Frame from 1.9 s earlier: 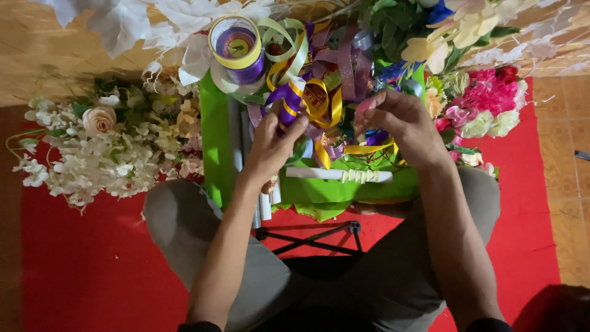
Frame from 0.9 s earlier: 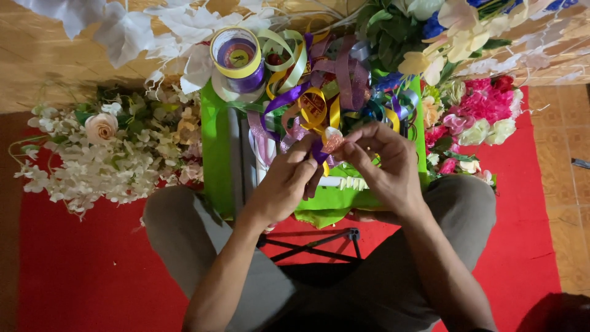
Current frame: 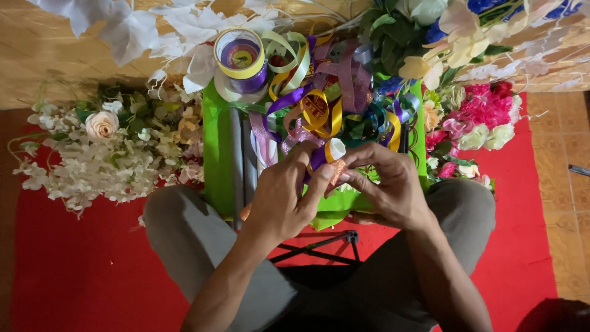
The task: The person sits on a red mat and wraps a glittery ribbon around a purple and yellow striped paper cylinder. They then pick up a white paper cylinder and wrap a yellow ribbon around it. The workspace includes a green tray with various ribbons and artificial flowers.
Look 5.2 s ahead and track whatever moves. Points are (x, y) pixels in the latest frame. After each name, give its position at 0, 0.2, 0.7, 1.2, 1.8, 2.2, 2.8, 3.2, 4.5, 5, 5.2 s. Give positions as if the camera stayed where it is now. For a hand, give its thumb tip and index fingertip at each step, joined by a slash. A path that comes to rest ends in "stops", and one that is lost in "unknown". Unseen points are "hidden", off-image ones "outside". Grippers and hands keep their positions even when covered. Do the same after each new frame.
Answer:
purple and yellow striped paper cylinder: (295, 178) (297, 180) (305, 191) (303, 191) (297, 190) (291, 193) (289, 194) (289, 191) (292, 175) stops
copper glitter ribbon piece: (336, 171) (347, 177) (348, 174) (343, 167) hidden hidden hidden hidden hidden hidden hidden
left hand: (334, 171)/(325, 153) (322, 160)/(321, 144) (315, 157)/(334, 174) (315, 160)/(326, 175) (341, 176)/(340, 180) (333, 181)/(329, 178) (336, 184)/(333, 182) (339, 184)/(337, 172) (356, 171)/(349, 153) (357, 174)/(349, 158) (357, 176)/(349, 159)
right hand: (340, 177)/(340, 165) (352, 179)/(349, 174) (357, 178)/(355, 181) (353, 175)/(358, 173) (349, 176)/(351, 164) (349, 183)/(350, 167) (345, 176)/(350, 174) (348, 174)/(357, 176) (363, 167)/(361, 165) (367, 174)/(363, 167) (366, 174)/(364, 169)

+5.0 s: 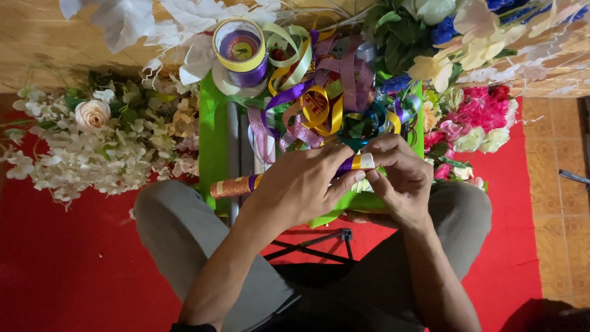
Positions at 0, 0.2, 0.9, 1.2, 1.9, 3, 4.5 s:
purple and yellow striped paper cylinder: (292, 175) (293, 176) (292, 175) (278, 170) (270, 171) (273, 182) (270, 184)
left hand: (358, 175)/(349, 157) (358, 176)/(350, 159) (359, 176)/(348, 157) (347, 161)/(334, 150) (334, 162)/(324, 147) (341, 168)/(332, 155) (340, 166)/(329, 159)
right hand: (368, 175)/(363, 167) (366, 174)/(364, 169) (366, 170)/(364, 165) (378, 158)/(371, 148) (347, 184)/(343, 180) (360, 186)/(359, 164) (348, 162)/(347, 148)

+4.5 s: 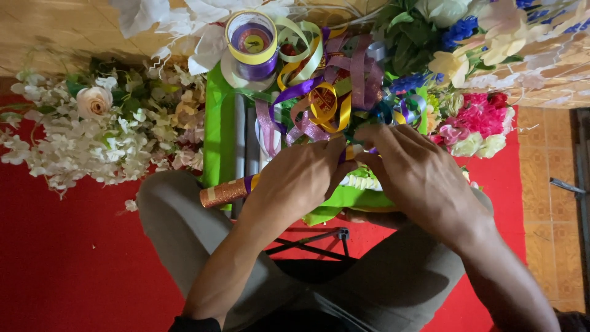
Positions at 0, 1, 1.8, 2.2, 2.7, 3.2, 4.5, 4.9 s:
purple and yellow striped paper cylinder: (281, 175) (287, 173) (284, 156) (290, 158) (288, 161) (290, 161) (293, 161) (299, 160)
left hand: (351, 160)/(340, 153) (337, 186)/(324, 187) (345, 156)/(332, 140) (348, 159)/(339, 139) (338, 158)/(337, 140) (346, 155)/(338, 140) (349, 152)/(340, 142) (352, 153)/(342, 142)
right hand: (362, 156)/(362, 141) (363, 166)/(375, 138) (357, 147)/(353, 140) (350, 149)/(352, 153) (349, 137)/(350, 157) (351, 140)/(348, 155) (352, 137)/(351, 155) (357, 141)/(355, 159)

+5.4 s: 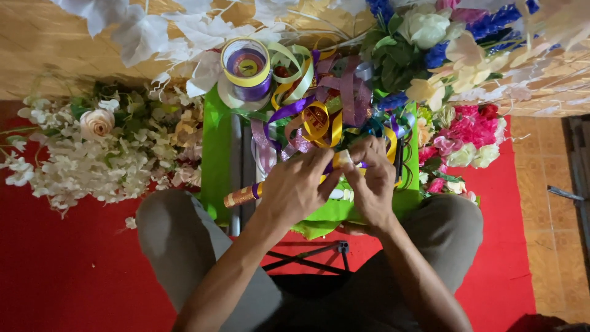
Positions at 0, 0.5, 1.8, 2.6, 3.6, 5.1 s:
right hand: (344, 161)/(344, 171) (351, 160)/(347, 174) (345, 158)/(350, 175) (351, 162)/(347, 175) (347, 165)/(342, 173) (338, 173)/(339, 170)

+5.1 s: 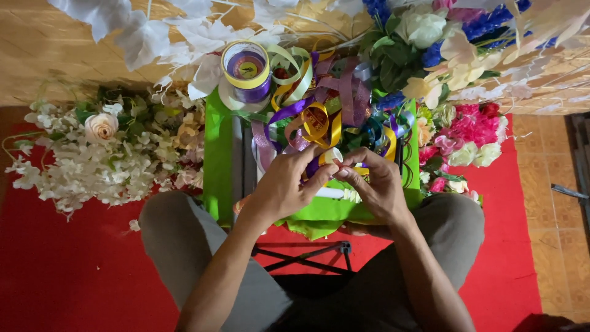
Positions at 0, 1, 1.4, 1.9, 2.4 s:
purple and yellow striped paper cylinder: (290, 182) (304, 192) (305, 194) (301, 194) (298, 194)
copper glitter ribbon piece: (338, 172) (335, 175) (341, 182) (345, 163) (345, 158)
left hand: (338, 167)/(330, 164) (327, 176)/(331, 177) (336, 188)/(334, 184) (344, 200)/(340, 188) (338, 195)/(329, 176)
right hand: (337, 171)/(338, 169) (348, 171)/(348, 166) (348, 181)/(342, 170) (354, 173)/(346, 161) (350, 172)/(343, 139)

